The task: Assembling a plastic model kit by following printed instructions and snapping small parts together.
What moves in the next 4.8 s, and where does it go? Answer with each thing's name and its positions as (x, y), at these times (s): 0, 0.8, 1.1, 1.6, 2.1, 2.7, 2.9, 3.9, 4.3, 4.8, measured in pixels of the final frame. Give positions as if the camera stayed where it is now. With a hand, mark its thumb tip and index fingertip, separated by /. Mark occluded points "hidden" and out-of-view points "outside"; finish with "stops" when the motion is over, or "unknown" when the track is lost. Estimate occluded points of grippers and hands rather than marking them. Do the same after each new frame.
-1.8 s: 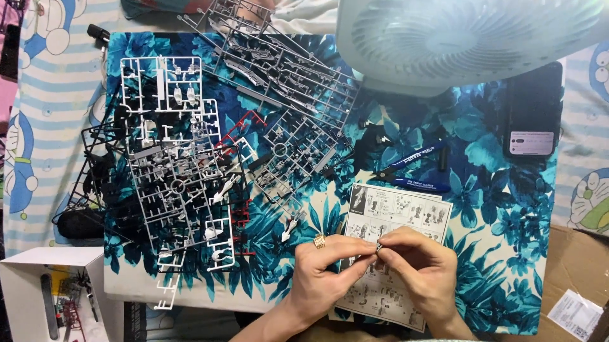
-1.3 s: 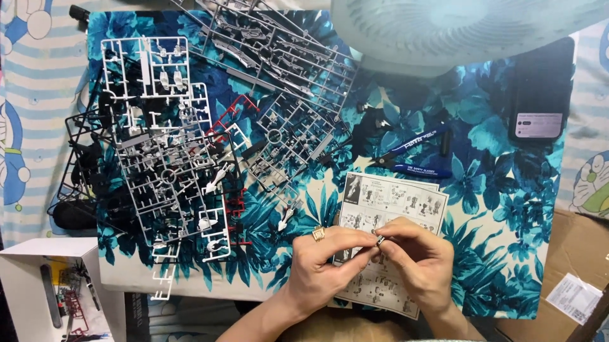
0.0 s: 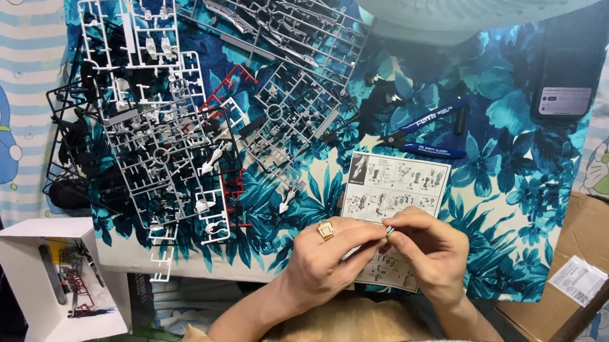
small gray plastic joint part: (389, 230) (384, 235) (386, 232) (389, 236) (388, 239) (386, 240) (383, 235) (392, 256) (392, 256) (398, 265)
left hand: (382, 241)/(381, 229) (367, 241)/(377, 232) (373, 241)/(377, 228) (382, 251)/(384, 236) (375, 252)/(382, 245) (364, 250)/(379, 245) (365, 245)/(377, 240) (382, 260)/(386, 248) (378, 259)/(386, 247) (387, 268)/(395, 256)
right hand: (391, 237)/(387, 224) (384, 239)/(385, 228) (388, 236)/(385, 226) (391, 242)/(385, 232) (389, 244)/(386, 231) (387, 245)/(385, 235) (384, 240)/(382, 231) (392, 263)/(390, 256) (395, 263)/(385, 252) (398, 269)/(386, 259)

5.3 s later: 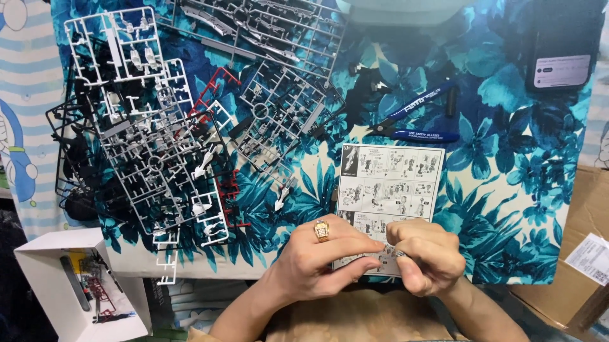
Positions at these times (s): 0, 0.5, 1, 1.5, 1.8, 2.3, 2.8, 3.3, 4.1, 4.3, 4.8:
small gray plastic joint part: (397, 253) (385, 255) (380, 259) (376, 255) (372, 253) (371, 258) (354, 218) (364, 219) (382, 222) (355, 233) (260, 232)
left hand: (377, 261)/(379, 245) (376, 264)/(381, 245) (370, 261)/(376, 248) (374, 262)/(375, 246) (373, 261)/(373, 248) (372, 268)/(373, 256) (358, 225)/(349, 231) (362, 212)/(360, 221) (380, 227)/(380, 227) (358, 237)/(362, 225) (263, 235)/(267, 229)
right hand: (399, 257)/(399, 260) (387, 259)/(390, 261) (380, 266)/(375, 251) (380, 258)/(374, 247) (380, 257)/(377, 245) (378, 260)/(378, 248) (387, 216)/(388, 210) (387, 208)/(395, 210) (391, 218)/(394, 209) (398, 198)/(399, 193) (361, 173)/(357, 171)

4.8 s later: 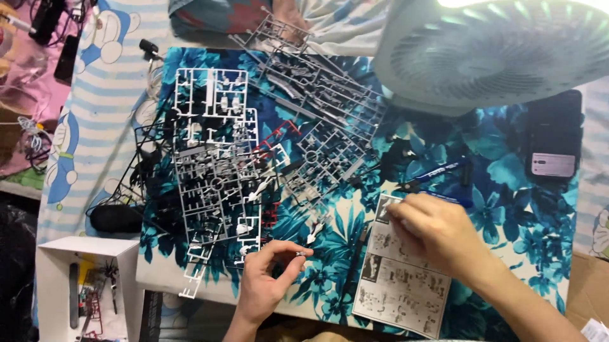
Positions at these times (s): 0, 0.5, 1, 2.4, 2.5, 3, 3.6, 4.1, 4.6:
small gray plastic joint part: (301, 254) (287, 262) (320, 248) (387, 238) (389, 237) (386, 231) (384, 235) (385, 237) (388, 242)
white, black and red model subassembly: (314, 233) (319, 241) (322, 233) (407, 239) (408, 238) (394, 269) (397, 258) (398, 270) (401, 264)
left hand: (303, 257)/(307, 252) (292, 264)/(293, 259) (320, 257)/(320, 252) (386, 241)/(387, 234) (389, 239)/(390, 232) (384, 232)/(384, 226) (384, 240)/(383, 229) (385, 240)/(386, 232) (389, 246)/(387, 236)
right hand: (394, 215)/(391, 213) (336, 248)/(318, 234) (339, 251)/(331, 236) (401, 251)/(397, 237) (404, 251)/(401, 236) (401, 273)/(402, 263) (403, 265)/(403, 249) (401, 275)/(401, 261) (407, 265)/(407, 253)

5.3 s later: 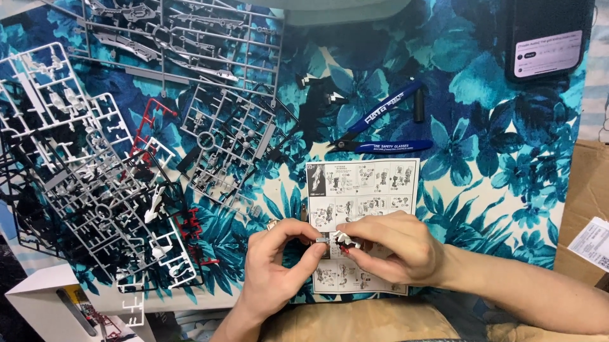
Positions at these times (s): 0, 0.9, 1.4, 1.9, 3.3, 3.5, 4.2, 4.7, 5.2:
small gray plastic joint part: (323, 238) (335, 242) (339, 244) (335, 249) (343, 233) (344, 241) (344, 251) (346, 250) (342, 246)
white, black and red model subassembly: (345, 241) (347, 231) (351, 237) (351, 223) (356, 228) (354, 235) stops
left hand: (323, 243)/(317, 239) (333, 246)/(328, 245) (334, 251)/(330, 246) (326, 250)/(323, 244) (343, 239)/(336, 224) (345, 245)/(334, 230) (346, 256)/(341, 231) (343, 254)/(339, 244) (340, 249)/(336, 238)
right hand: (349, 251)/(343, 229) (349, 252)/(348, 221) (353, 254)/(348, 224) (361, 238)/(344, 210) (354, 244)/(353, 213) (353, 249)/(351, 219) (358, 258)/(349, 227) (357, 253)/(342, 232) (354, 248)/(339, 229)

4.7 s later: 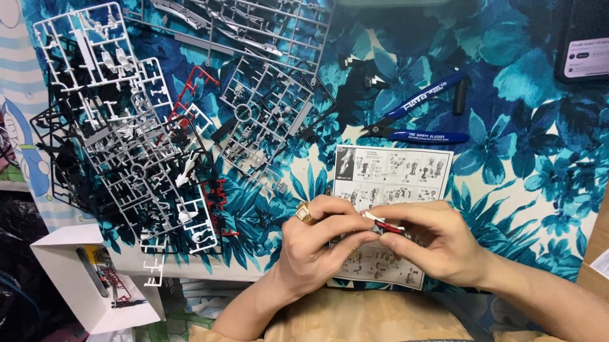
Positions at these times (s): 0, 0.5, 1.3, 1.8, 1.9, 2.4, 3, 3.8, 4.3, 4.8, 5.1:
small gray plastic joint part: (376, 229) (373, 224) (369, 234) (367, 222) (367, 220) (360, 222) (358, 217) hidden hidden hidden hidden
white, black and red model subassembly: (384, 224) (382, 221) (379, 231) (375, 217) (376, 217) (370, 218) (367, 214) (365, 232) (366, 226) (359, 235) (359, 235)
left hand: (373, 233)/(370, 222) (370, 227)/(366, 216) (373, 239)/(374, 216) (368, 227)/(370, 204) (367, 227)/(368, 202) (372, 227)/(369, 208) (358, 224)/(361, 202) (364, 242)/(353, 225) (363, 233)/(353, 224) (362, 244)/(342, 234) (363, 245)/(342, 232)
right hand: (383, 236)/(369, 215) (379, 232)/(366, 212) (383, 244)/(376, 219) (383, 230)/(374, 206) (384, 230)/(377, 209) (381, 233)/(371, 209) (376, 228)/(367, 205) (373, 244)/(362, 232) (375, 237)/(356, 224) (372, 249)/(353, 231) (374, 248)/(352, 229)

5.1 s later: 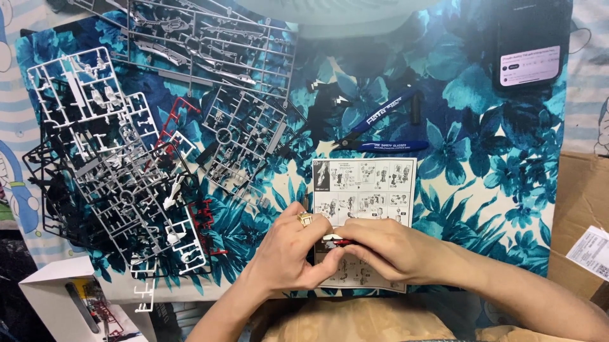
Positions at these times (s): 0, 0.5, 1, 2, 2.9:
left hand: (341, 250)/(322, 240) (339, 251)/(320, 243) (337, 250)/(321, 243) (327, 247)/(330, 230) (319, 229)/(332, 222)
right hand: (350, 252)/(331, 236) (347, 253)/(332, 243) (344, 252)/(331, 247) (340, 256)/(318, 243) (346, 250)/(349, 235)

